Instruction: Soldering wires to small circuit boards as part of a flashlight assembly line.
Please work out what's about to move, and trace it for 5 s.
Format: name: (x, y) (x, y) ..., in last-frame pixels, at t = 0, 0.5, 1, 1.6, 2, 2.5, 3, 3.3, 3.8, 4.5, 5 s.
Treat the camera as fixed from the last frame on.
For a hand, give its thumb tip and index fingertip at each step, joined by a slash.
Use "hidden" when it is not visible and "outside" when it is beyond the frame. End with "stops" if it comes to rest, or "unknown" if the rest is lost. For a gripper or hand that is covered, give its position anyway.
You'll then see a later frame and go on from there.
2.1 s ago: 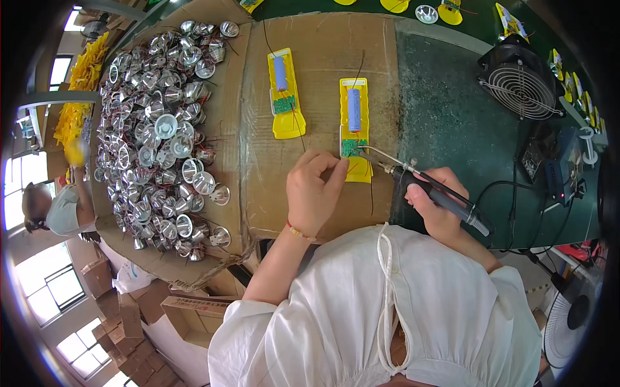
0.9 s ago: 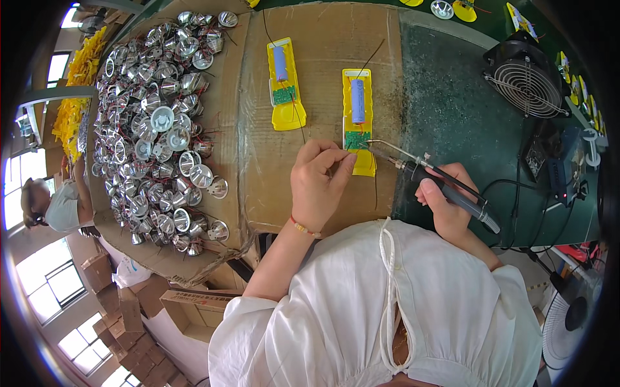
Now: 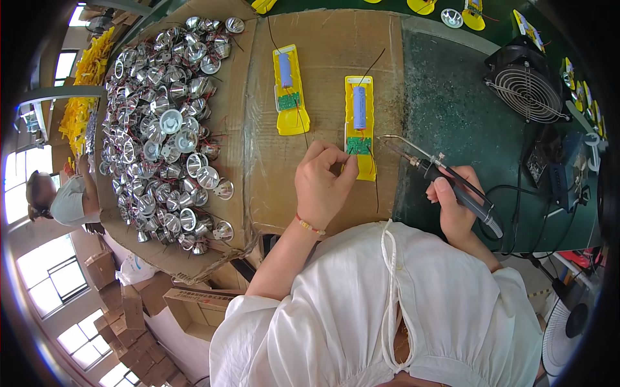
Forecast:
soldering iron with solder feeder: (455, 191) (476, 179) (466, 178) (477, 163) (476, 170) (462, 189) (455, 186) (455, 183) (463, 183) (465, 189) (453, 178)
yellow flashlight housing with battery: (360, 128) (351, 16) outside stops
yellow flashlight housing with battery: hidden outside outside (340, 70) (337, 83) stops
yellow flashlight housing with battery: hidden outside outside (372, 101) (375, 111) stops
silver reflector with wires: hidden (350, 64) outside stops
silver reflector with wires: hidden hidden hidden hidden hidden (328, 206) (342, 191) (349, 184) (360, 172) outside outside
left hand: (352, 158)/(347, 159) (328, 41)/(326, 45) (411, 1)/outside (358, 128)/(354, 124) (224, 128)/(216, 123) (327, 162)/(326, 163) (369, 146)/(364, 149) (370, 141)/(365, 146) (359, 133)/(354, 140) (370, 172)/(366, 169) (368, 144)/(361, 150)
right hand: (438, 179)/(441, 171) (462, 163)/(464, 160) (450, 167)/(457, 164) (469, 153)/(468, 151) (467, 156)/(467, 154) (441, 181)/(448, 171) (434, 173)/(440, 167) (436, 171)/(441, 166) (447, 172)/(450, 166) (449, 179)/(453, 171) (431, 166)/(437, 163)

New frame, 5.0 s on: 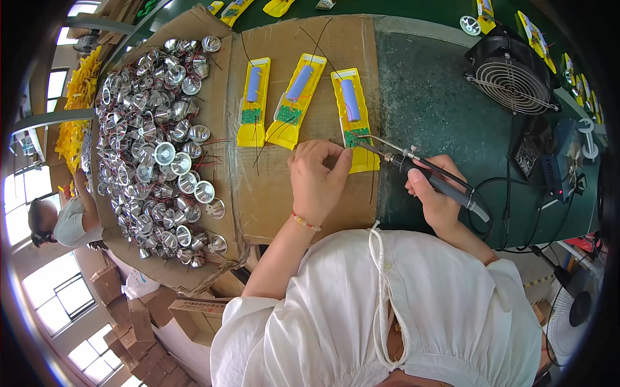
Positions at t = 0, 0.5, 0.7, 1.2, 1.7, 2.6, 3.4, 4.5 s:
soldering iron with solder feeder: (434, 181) (435, 180) (444, 182) (463, 175) (466, 168) (438, 199) (431, 198) (418, 189)
yellow flashlight housing with battery: (295, 101) (295, 101) (295, 101) (312, 112) (323, 121) (339, 133) stops
yellow flashlight housing with battery: (355, 120) (355, 120) (354, 120) outside stops
left hand: (348, 152)/(341, 158) (347, 152)/(342, 156) (348, 151)/(341, 156) (399, 3)/outside (331, 130)/(322, 86) (305, 176)/(303, 171) (336, 162)/(330, 166) (331, 161)/(326, 166)
right hand: (411, 171)/(417, 166) (416, 170)/(420, 164) (423, 171)/(426, 165) (448, 161)/(452, 158) (454, 159)/(454, 155) (416, 198)/(424, 187) (405, 186)/(411, 178) (395, 179)/(400, 174)

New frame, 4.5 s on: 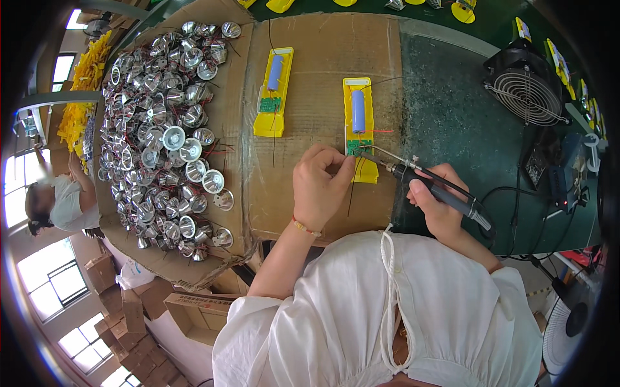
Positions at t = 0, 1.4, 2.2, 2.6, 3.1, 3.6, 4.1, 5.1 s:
soldering iron with solder feeder: (436, 191) (474, 187) (465, 187) (471, 184) (479, 175) (463, 206) (452, 201) (461, 202)
yellow flashlight housing with battery: (359, 130) (350, 131) outside stops
yellow flashlight housing with battery: outside outside outside (374, 22) (374, 129) stops
silver reflector with wires: hidden (355, 203) (469, 1) stops
silver reflector with wires: hidden hidden hidden hidden (193, 149) (310, 180) (342, 125) (410, 12)
left hand: (349, 157)/(344, 162) (344, 168)/(333, 174) outside (370, 57)/(365, 26) (223, 150)/(210, 139) (324, 166)/(323, 168) (358, 159)/(354, 158) (346, 148)/(336, 150)
right hand: (414, 180)/(419, 174) (460, 175)/(463, 172) (446, 182)/(455, 174) (453, 171)/(458, 166) (466, 162)/(466, 159) (442, 196)/(448, 187) (429, 190)/(436, 184) (444, 192)/(447, 183)

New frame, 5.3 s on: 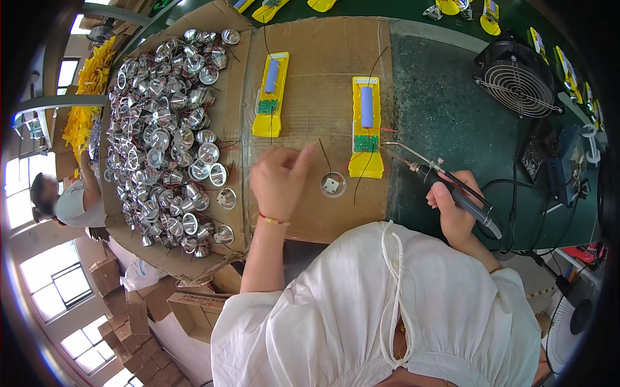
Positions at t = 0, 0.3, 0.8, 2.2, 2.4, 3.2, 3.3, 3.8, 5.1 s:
soldering iron with solder feeder: (453, 195) (451, 197) (441, 189) (464, 184) (465, 179) (463, 179) (461, 182) (436, 200) (435, 198)
silver reflector with wires: hidden hidden hidden hidden hidden (201, 141) (214, 146) (312, 183) hidden
left hand: (311, 148)/(300, 158) (336, 156)/(332, 156) (351, 153)/(347, 158) (390, 7)/outside (318, 15)/outside (229, 142)/(223, 140) (236, 141)/(231, 139) (335, 167)/(332, 167) (339, 170)/(336, 171)
right hand: (434, 183)/(439, 177) (429, 186)/(434, 178) (419, 178)/(424, 173) (446, 170)/(451, 168) (448, 167)/(453, 165) (450, 169)/(451, 165) (447, 171)/(449, 166) (413, 192)/(420, 185) (415, 189)/(420, 181)

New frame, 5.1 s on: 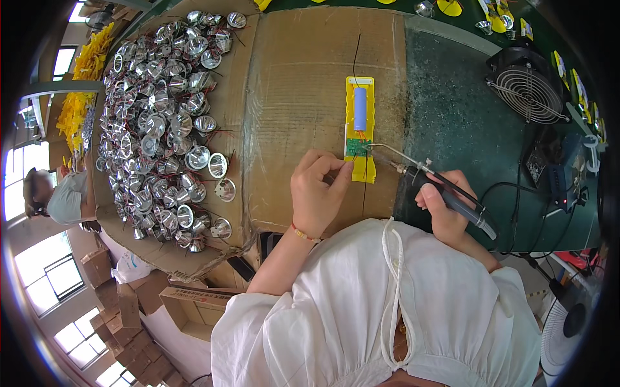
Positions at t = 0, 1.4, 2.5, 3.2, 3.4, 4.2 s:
soldering iron with solder feeder: (446, 196) (455, 187) (458, 179) (472, 169) (473, 174) (445, 174)
yellow flashlight housing with battery: (360, 129) (358, 130) outside outside stops
left hand: (348, 163)/(343, 164) (343, 160)/(338, 163) outside (214, 104)/(200, 96) (197, 93)/(194, 94) (357, 141)/(352, 145)
right hand: (427, 186)/(431, 179) (439, 177)/(441, 170) (441, 174)/(451, 169) (461, 155)/(461, 153) (461, 161)/(461, 158) (423, 162)/(428, 159)

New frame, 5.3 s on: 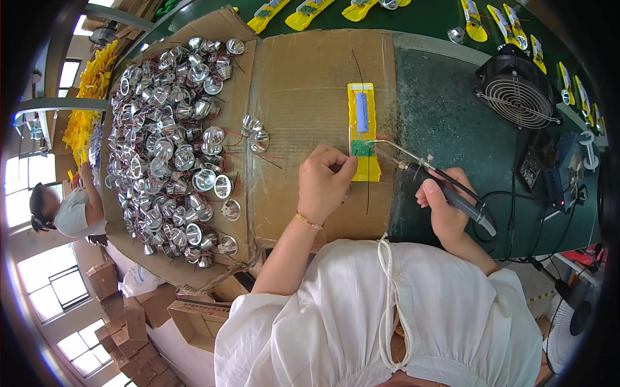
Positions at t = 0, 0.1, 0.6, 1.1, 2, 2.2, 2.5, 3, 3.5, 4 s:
soldering iron with solder feeder: (446, 193) (447, 194) (442, 195) (455, 196) (461, 194) (456, 193) (454, 194) (463, 189) (464, 199) (439, 202)
yellow flashlight housing with battery: (363, 132) (363, 132) (363, 132) (363, 132) (399, 83) (448, 27) (457, 23) stops
yellow flashlight housing with battery: (360, 9) (360, 9) (360, 9) (360, 9) (360, 9) (360, 9) outside (360, 133) stops
silver reflector with wires: hidden hidden (353, 201) (353, 200) (371, 137) (433, 56) (438, 43) stops
silver reflector with wires: (259, 141) (259, 141) (259, 141) (259, 141) (259, 141) (259, 141) (259, 141) (259, 141) (295, 157) (330, 174)
left hand: (352, 160)/(347, 165) (352, 160)/(347, 165) (360, 165)/(357, 166) (361, 164)/(357, 166) (369, 110)/(365, 116) (424, 30)/(415, 30) (387, 17)/outside (333, 146)/(302, 115) (292, 148)/(289, 146) (346, 162)/(341, 160)
right hand: (427, 182)/(431, 176) (427, 183)/(432, 177) (422, 184)/(426, 179) (434, 182)/(439, 177) (442, 180)/(445, 178) (437, 182)/(441, 179) (434, 182)/(440, 178) (448, 175)/(452, 172) (447, 187)/(453, 179) (415, 191)/(423, 183)

